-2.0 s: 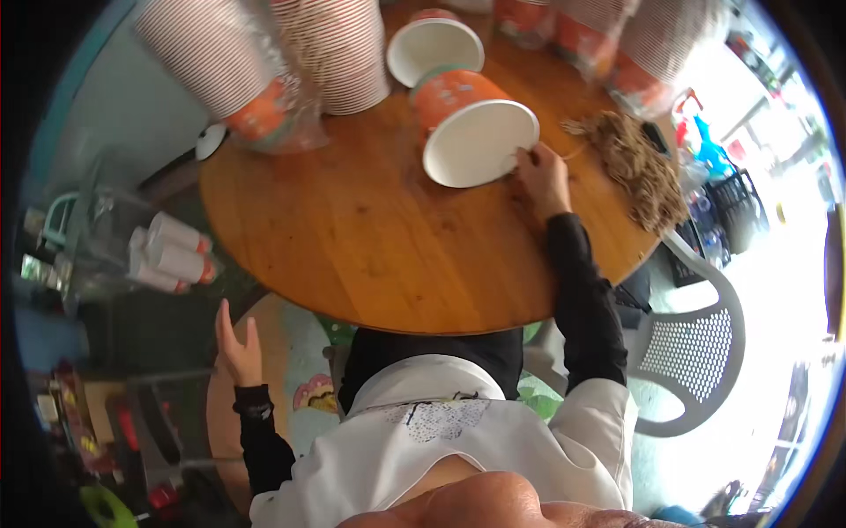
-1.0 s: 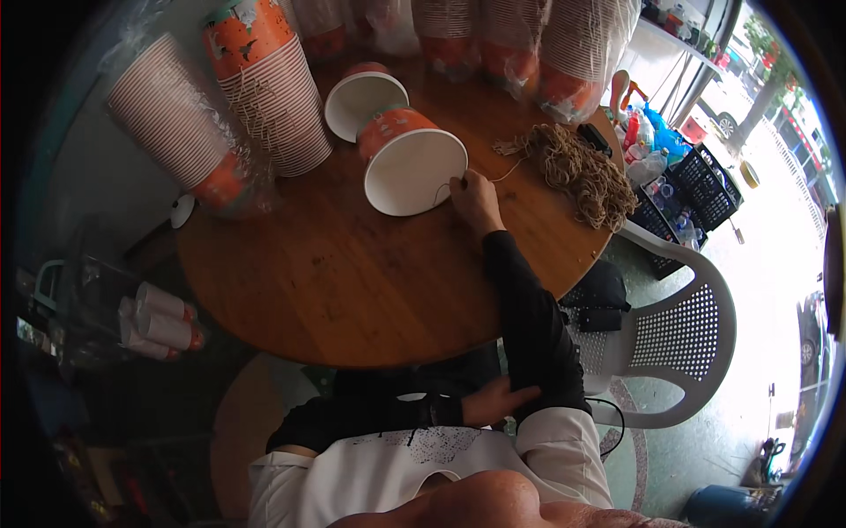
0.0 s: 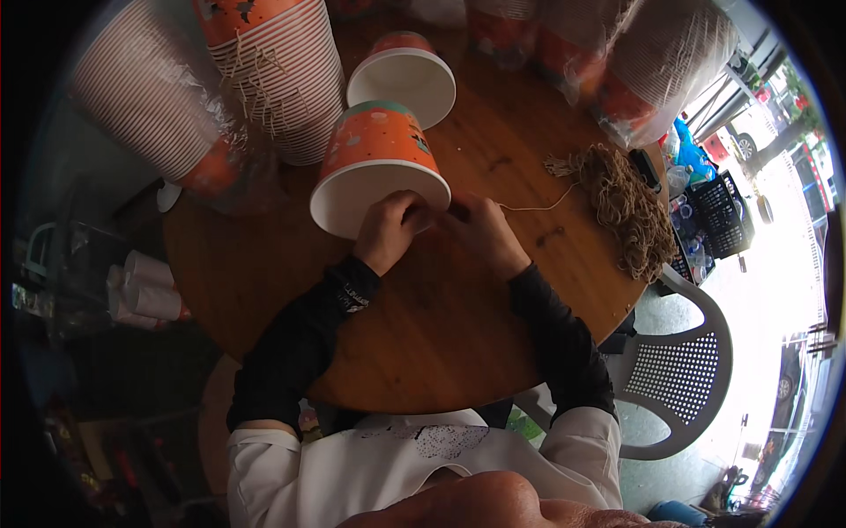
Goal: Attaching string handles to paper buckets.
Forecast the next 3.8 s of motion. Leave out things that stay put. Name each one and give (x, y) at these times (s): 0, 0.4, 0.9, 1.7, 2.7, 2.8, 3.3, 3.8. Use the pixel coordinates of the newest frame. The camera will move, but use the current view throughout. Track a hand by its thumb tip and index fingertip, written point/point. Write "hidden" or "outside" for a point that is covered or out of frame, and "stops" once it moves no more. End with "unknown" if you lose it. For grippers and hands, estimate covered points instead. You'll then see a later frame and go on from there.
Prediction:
orange paper bucket: (378, 169) (373, 175) (368, 175) (388, 182) (389, 159) (400, 158) (409, 162) (435, 181)
piece of twine: (509, 207) (508, 218) (511, 215) (512, 215) (533, 208) (537, 204) (529, 200) (513, 221)
left hand: (429, 214)/(425, 204) (442, 252)/(439, 246) (440, 236)/(446, 229) (439, 243)/(444, 231) (462, 216)/(459, 205) (464, 214)/(462, 207) (453, 207)/(460, 206) (474, 247)/(478, 247)
right hand: (443, 212)/(441, 204) (445, 226)/(444, 217) (455, 235)/(446, 225) (458, 216)/(469, 222) (474, 223)/(469, 211) (478, 216)/(474, 207) (480, 223)/(488, 218) (507, 258)/(512, 254)

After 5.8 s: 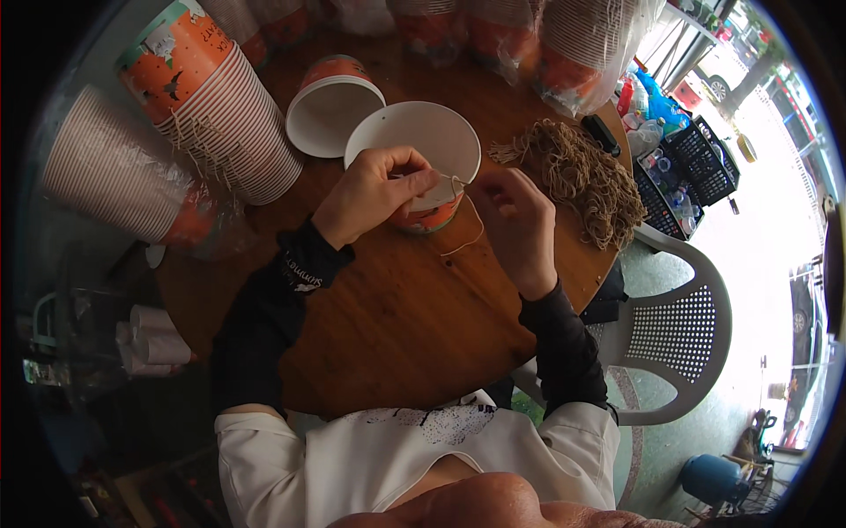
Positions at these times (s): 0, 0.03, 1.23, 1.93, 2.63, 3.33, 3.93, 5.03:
piece of twine: (469, 211) (469, 211) (484, 209) (474, 175) (467, 184) (473, 186) (473, 174) (492, 200)
left hand: (440, 177)/(434, 185) (442, 171)/(438, 180) (451, 172)/(452, 184) (464, 166)/(471, 176) (463, 170)/(461, 174) (466, 182)/(468, 182) (459, 156)/(467, 173) (458, 192)/(455, 185)
right hand: (476, 191)/(480, 184) (476, 191)/(481, 183) (486, 183)/(489, 177) (480, 182)/(473, 170) (473, 190)/(480, 185) (485, 184)/(485, 177) (476, 183)/(481, 167) (499, 171)/(503, 169)

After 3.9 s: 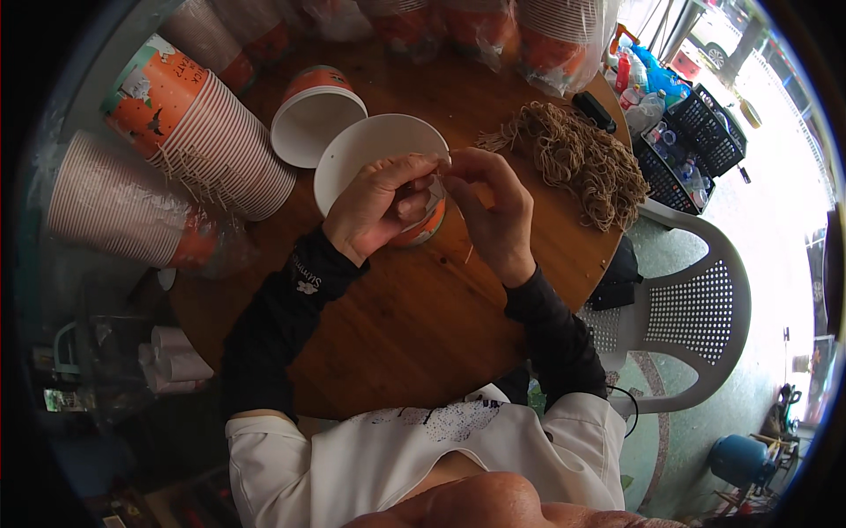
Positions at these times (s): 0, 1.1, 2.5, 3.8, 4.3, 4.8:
orange paper bucket: (385, 177) (382, 177) (427, 167) (402, 220) (415, 221) (409, 213)
piece of twine: (447, 169) (471, 193) (503, 151) (460, 240) (468, 225) (487, 212)
left hand: (430, 153)/(440, 168) (434, 189)/(431, 183) (447, 211)/(438, 209) (427, 197)/(445, 170) (448, 179)/(444, 174) (487, 247)/(468, 202)
right hand: (451, 178)/(454, 161) (476, 162)/(480, 159) (589, 99)/(573, 98) (512, 100)/(504, 143) (479, 185)/(476, 174) (531, 164)/(524, 167)

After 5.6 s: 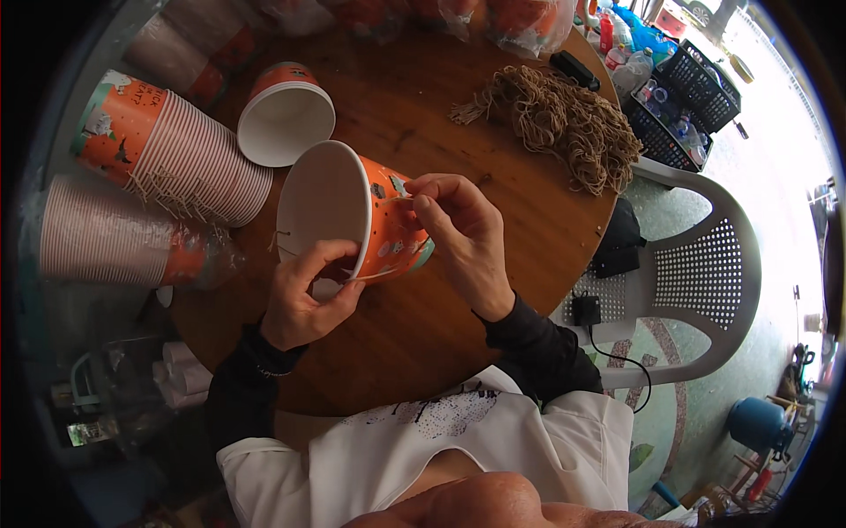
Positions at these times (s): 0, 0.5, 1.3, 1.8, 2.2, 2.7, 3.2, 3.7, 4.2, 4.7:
piece of twine: (383, 272) (384, 274) (415, 249) (415, 255) (412, 257) (409, 259) (401, 227) (372, 203) (374, 190) (393, 187)
left hand: (359, 282)/(357, 251) (361, 283)/(359, 251) (412, 183)/(408, 171) (437, 196)/(439, 202) (418, 231)/(404, 224) (412, 216)/(414, 214) (375, 231)/(374, 234) (353, 171)/(344, 164) (423, 238)/(412, 200) (412, 225)/(421, 229)
right hand: (424, 195)/(420, 195) (418, 200)/(415, 196) (443, 190)/(441, 190) (447, 194)/(446, 192) (444, 203)/(444, 202) (441, 205)/(442, 205) (422, 223)/(424, 199) (402, 209)/(402, 199) (398, 210)/(400, 190) (412, 200)/(415, 180)

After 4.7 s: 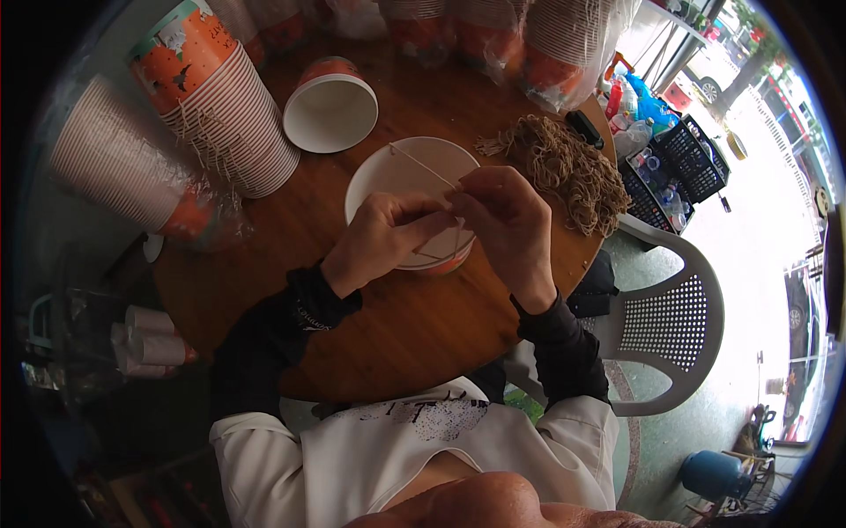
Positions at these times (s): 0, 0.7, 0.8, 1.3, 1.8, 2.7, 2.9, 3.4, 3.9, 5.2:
orange paper bucket: (415, 206) (417, 218) (417, 217) (433, 226) (428, 227) (426, 226) (431, 225) (450, 230) (440, 229) (449, 228)
piece of twine: (446, 185) (446, 219) (441, 221) (452, 236) (416, 239) (412, 237) (408, 231) (428, 235) (420, 234) (430, 238)
left hand: (453, 219)/(456, 225) (427, 228)/(428, 233) (425, 226)/(429, 232) (430, 221)/(443, 230) (404, 234)/(400, 242) (401, 247)/(415, 253) (396, 234)/(410, 240) (412, 240)/(415, 236) (406, 240)/(405, 232) (418, 243)/(425, 239)
right hand: (461, 198)/(467, 183) (488, 214)/(494, 197) (484, 228)/(489, 212) (490, 267)/(488, 248) (433, 243)/(434, 225) (427, 229)/(425, 212) (424, 247)/(418, 229) (433, 253)/(432, 245) (427, 258)/(431, 246) (439, 239)/(441, 234)

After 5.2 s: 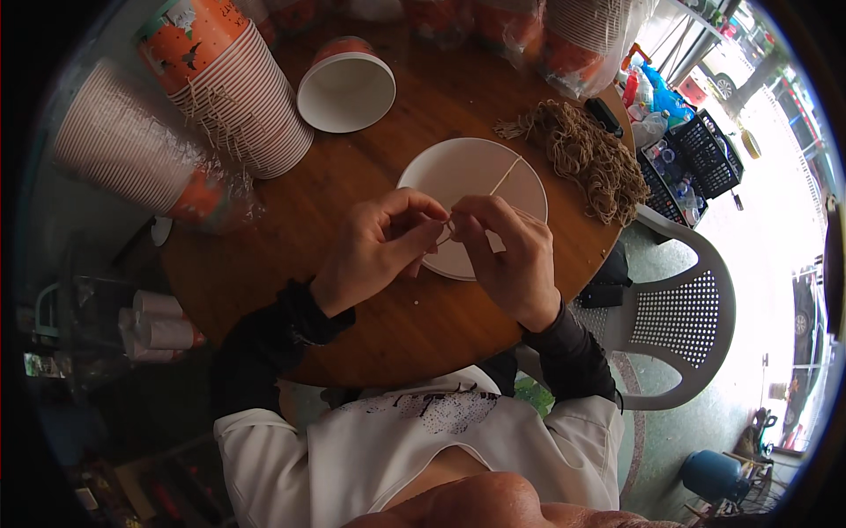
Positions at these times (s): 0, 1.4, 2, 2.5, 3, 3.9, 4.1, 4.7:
orange paper bucket: (472, 209) (476, 227) (501, 192) (555, 244) (480, 178) (479, 136) outside (189, 40)
piece of twine: (452, 218) (476, 223) (549, 195) (541, 324) hidden hidden hidden (187, 88)
left hand: (440, 223)/(446, 219) (447, 249)/(443, 242) (475, 259)/(470, 236) (458, 250)/(472, 243) (443, 230)/(457, 222) (420, 182)/(421, 172) (237, 29)/(241, 31) (161, 66)/(176, 69)
right hand: (462, 220)/(464, 214) (521, 206)/(523, 183) (584, 172)/(592, 170) (580, 407)/(578, 353) (533, 266)/(531, 225) (661, 523)/(657, 465) (673, 525)/(664, 517) (735, 494)/outside

